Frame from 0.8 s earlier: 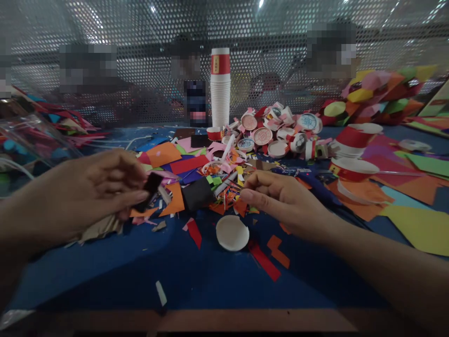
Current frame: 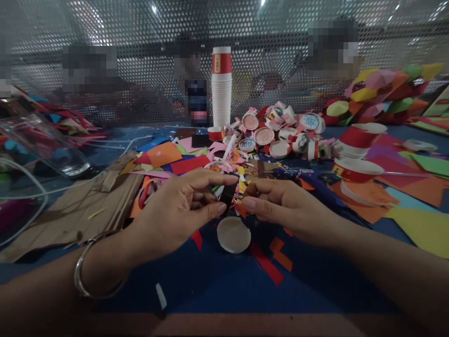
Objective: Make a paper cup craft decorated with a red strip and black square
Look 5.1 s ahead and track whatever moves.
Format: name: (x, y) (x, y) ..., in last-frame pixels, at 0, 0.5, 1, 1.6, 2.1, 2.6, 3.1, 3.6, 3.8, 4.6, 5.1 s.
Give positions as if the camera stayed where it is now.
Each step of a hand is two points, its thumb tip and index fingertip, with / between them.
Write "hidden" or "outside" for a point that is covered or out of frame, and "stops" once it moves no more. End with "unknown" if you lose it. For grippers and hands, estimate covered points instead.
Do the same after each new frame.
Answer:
small black paper square: (227, 196) (230, 200) (230, 201) hidden hidden (207, 188) (205, 188) (205, 186) (206, 187) (200, 182) (206, 183)
blue hot glue gun: (314, 183) (314, 183) (314, 183) (314, 183) (314, 183) (314, 183) (314, 183) (338, 156) (351, 141) (262, 127) (260, 158)
left hand: (230, 208)/(239, 181) (234, 214)/(241, 185) (233, 216)/(241, 186) (206, 206)/(215, 190) (211, 203)/(212, 185) (211, 194)/(205, 171) (211, 194)/(201, 168) (211, 191)/(199, 170) (212, 190)/(198, 170) (205, 183)/(191, 169) (211, 184)/(200, 170)
right hand: (236, 199)/(241, 210) (237, 202)/(240, 214) (236, 205)/(240, 216) (258, 199)/(272, 200) (275, 199)/(287, 197) (305, 187)/(324, 191) (318, 184)/(323, 186) unknown

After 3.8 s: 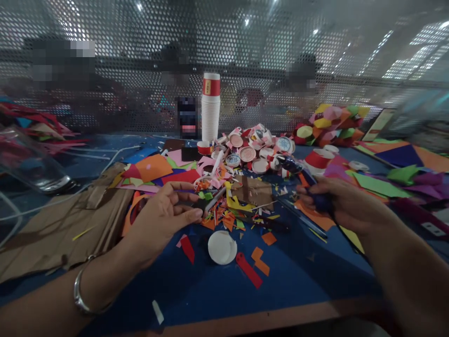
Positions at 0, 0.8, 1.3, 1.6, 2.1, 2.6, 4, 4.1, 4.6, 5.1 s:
small black paper square: (200, 206) (195, 202) (200, 202) (202, 203) (204, 202) (203, 202) (204, 202) (204, 202) (209, 209) (210, 211)
blue hot glue gun: (307, 182) (244, 168) (242, 186) (244, 189) (244, 187) (248, 189) (271, 185) (273, 188) (263, 190) (263, 190)
long red paper strip with rounded end: (248, 270) (248, 270) (248, 270) (248, 270) (248, 270) (248, 270) (248, 270) (248, 270) (248, 270) (256, 280)
left hand: (206, 210)/(192, 189) (200, 203)/(186, 189) (204, 204)/(194, 190) (206, 205)/(195, 190) (206, 207)/(196, 189) (205, 207)/(196, 188) (205, 209)/(194, 190) (205, 209)/(194, 191) (212, 217)/(201, 195) (214, 221)/(211, 201)
right hand: (305, 185)/(315, 191) (253, 199)/(266, 207) (244, 215)/(250, 223) (247, 210)/(244, 214) (248, 208)/(250, 215) (251, 210)/(257, 220) (270, 185)/(294, 199) (275, 186)/(292, 199) (249, 270)/(242, 260) (249, 268)/(247, 267)

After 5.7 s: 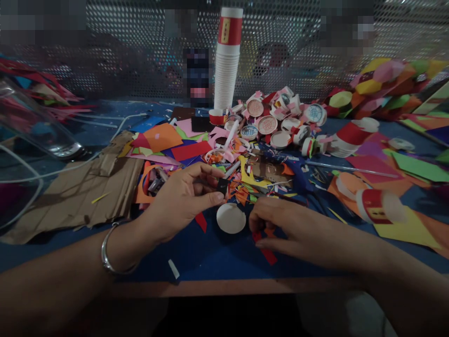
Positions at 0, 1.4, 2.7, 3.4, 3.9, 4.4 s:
long red paper strip with rounded end: (265, 249) (233, 191) (232, 191) (231, 184) (231, 186) (239, 193)
left hand: (230, 198)/(225, 177) (236, 200)/(224, 187) (237, 195)/(225, 191) (230, 186)/(218, 179) (230, 189)/(220, 180) (227, 196)/(229, 186)
right hand: (257, 240)/(256, 236) (238, 183)/(246, 182) (234, 188)/(244, 185) (242, 185)/(243, 177) (244, 183)/(244, 179) (244, 191)/(236, 183)

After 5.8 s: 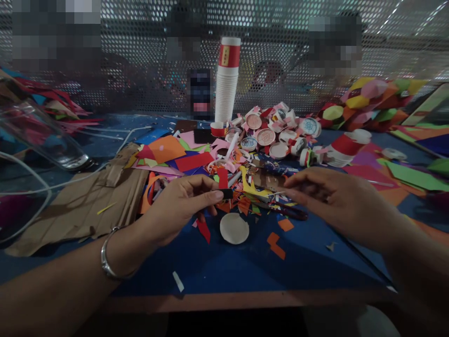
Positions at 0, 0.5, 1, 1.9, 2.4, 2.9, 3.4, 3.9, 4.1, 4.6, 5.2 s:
small black paper square: (227, 194) (222, 185) (222, 183) (223, 183) (225, 186) (224, 187) (225, 187) (225, 185) (221, 178) (220, 175) (215, 171)
blue hot glue gun: (284, 170) (284, 170) (317, 160) (289, 165) (283, 182) (281, 185) (282, 186) (284, 184) (289, 176) (295, 173) (293, 192)
long red paper strip with rounded end: (222, 180) (216, 171) (216, 170) (215, 173) (216, 176) (216, 177) (216, 177) (216, 175) (212, 168) (211, 168) (205, 163)
left hand: (227, 194)/(219, 196) (223, 187)/(216, 188) (221, 185)/(218, 185) (225, 189)/(216, 190) (228, 195)/(219, 192) (228, 195)/(221, 194) (230, 197)/(220, 194) (230, 191)/(220, 193) (224, 182)/(215, 185) (221, 180)/(213, 184) (218, 176)/(209, 177)
right hand: (284, 192)/(285, 192) (296, 189)/(304, 182) (324, 166)/(326, 171) (276, 192)/(292, 202) (276, 199)/(293, 220) (277, 200)/(287, 214) (279, 201)/(288, 213) (275, 199)/(293, 216) (276, 195)/(293, 212) (291, 177)/(309, 200) (221, 218)/(226, 213)

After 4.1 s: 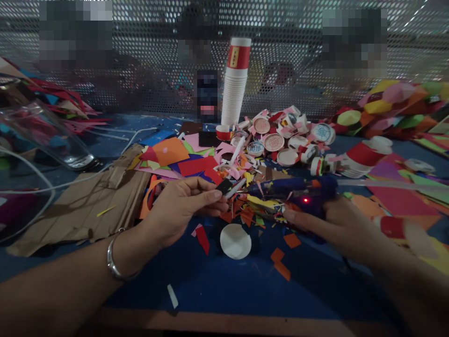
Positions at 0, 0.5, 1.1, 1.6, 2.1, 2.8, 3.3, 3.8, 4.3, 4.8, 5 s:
small black paper square: (224, 187) (222, 184) (218, 179) (207, 171) (209, 170) (215, 180) (217, 181) (217, 181) (215, 179) (219, 186) (223, 190)
blue hot glue gun: (300, 192) (305, 185) (304, 213) stops
long red paper strip with rounded end: (215, 176) (213, 176) (207, 171) (197, 162) (198, 162) (205, 170) (207, 171) (207, 171) (205, 170) (211, 176) (214, 179)
short red paper piece: (203, 239) (203, 239) (203, 239) (200, 235) (196, 235) (199, 253) (199, 244) (198, 244) (195, 241) (228, 206) (229, 202)
left hand: (226, 192)/(217, 194) (223, 190)/(215, 193) (220, 185)/(212, 185) (210, 176)/(203, 176) (211, 176)/(202, 176) (216, 186)/(209, 184) (218, 188)/(210, 186) (216, 189)/(209, 185) (214, 186)/(208, 184) (224, 192)/(212, 190) (228, 198)/(214, 194)
right hand: (283, 209)/(302, 228) (301, 188)/(320, 215) (222, 230)/(228, 224) (199, 239)/(204, 230) (198, 240)/(196, 239) (213, 247)/(211, 241) (201, 252)/(203, 243) (200, 251)/(198, 238) (200, 250)/(195, 251) (229, 208)/(238, 190) (227, 205)/(239, 184)

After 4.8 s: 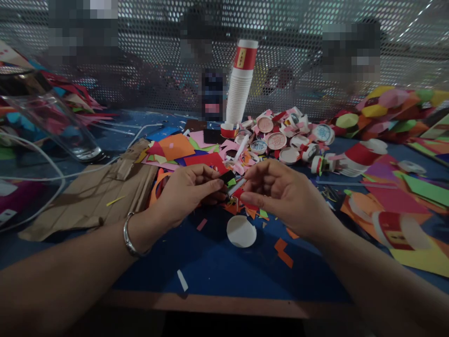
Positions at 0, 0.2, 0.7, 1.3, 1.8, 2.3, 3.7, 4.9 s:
small black paper square: (227, 177) (231, 180) (235, 185) (236, 187) (237, 188) (236, 190) (235, 183) (254, 167)
long red paper strip with rounded end: (220, 168) (224, 170) (226, 174) (227, 176) (228, 176) (227, 181) (226, 195) (243, 174)
short red paper piece: (238, 194) (238, 190) (239, 188) (239, 191) hidden hidden (251, 189) (267, 173)
left hand: (233, 182)/(220, 181) (236, 187)/(222, 185) (239, 194)/(227, 191) (238, 196)/(228, 195) (240, 195)/(229, 194) (241, 197)/(231, 199) (223, 177)/(230, 179) (247, 253)/(232, 222)
right hand: (238, 196)/(246, 181) (237, 194)/(246, 175) (235, 193)/(250, 180) (235, 195)/(247, 181) (235, 193)/(246, 181) (238, 194)/(244, 182) (251, 180)/(255, 179) (266, 168)/(272, 165)

